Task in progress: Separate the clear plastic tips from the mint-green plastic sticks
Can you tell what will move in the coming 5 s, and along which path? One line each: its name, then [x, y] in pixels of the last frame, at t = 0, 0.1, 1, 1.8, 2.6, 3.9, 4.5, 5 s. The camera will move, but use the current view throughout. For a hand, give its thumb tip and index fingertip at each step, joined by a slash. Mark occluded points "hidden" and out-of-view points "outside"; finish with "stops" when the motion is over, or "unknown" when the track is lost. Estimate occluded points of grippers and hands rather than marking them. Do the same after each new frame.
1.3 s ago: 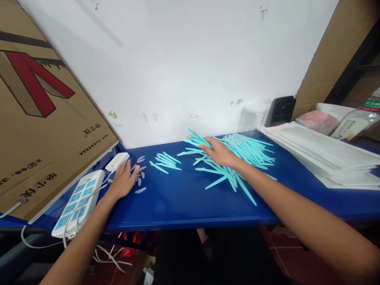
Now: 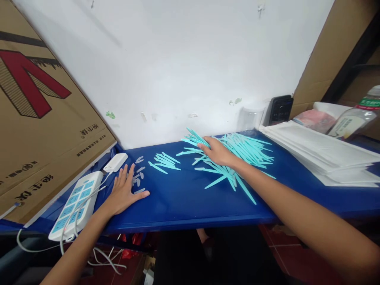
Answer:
pile of clear plastic tips: [139, 175] [139, 172] [156, 162] [160, 159] stops
left hand: [146, 191]/[133, 165] [147, 184]/[135, 161] [163, 167]/[158, 150] [163, 159]/[160, 159] [163, 148]/[166, 151] [167, 151]/[168, 153] [173, 157]/[172, 163] [162, 156]/[161, 156]

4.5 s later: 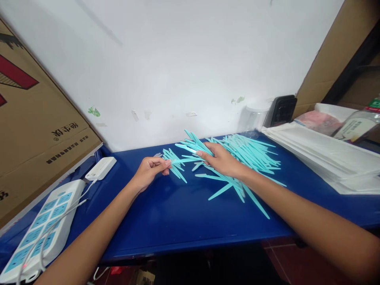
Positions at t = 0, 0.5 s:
left hand: [171, 163]/[170, 170] [158, 162]/[156, 161]

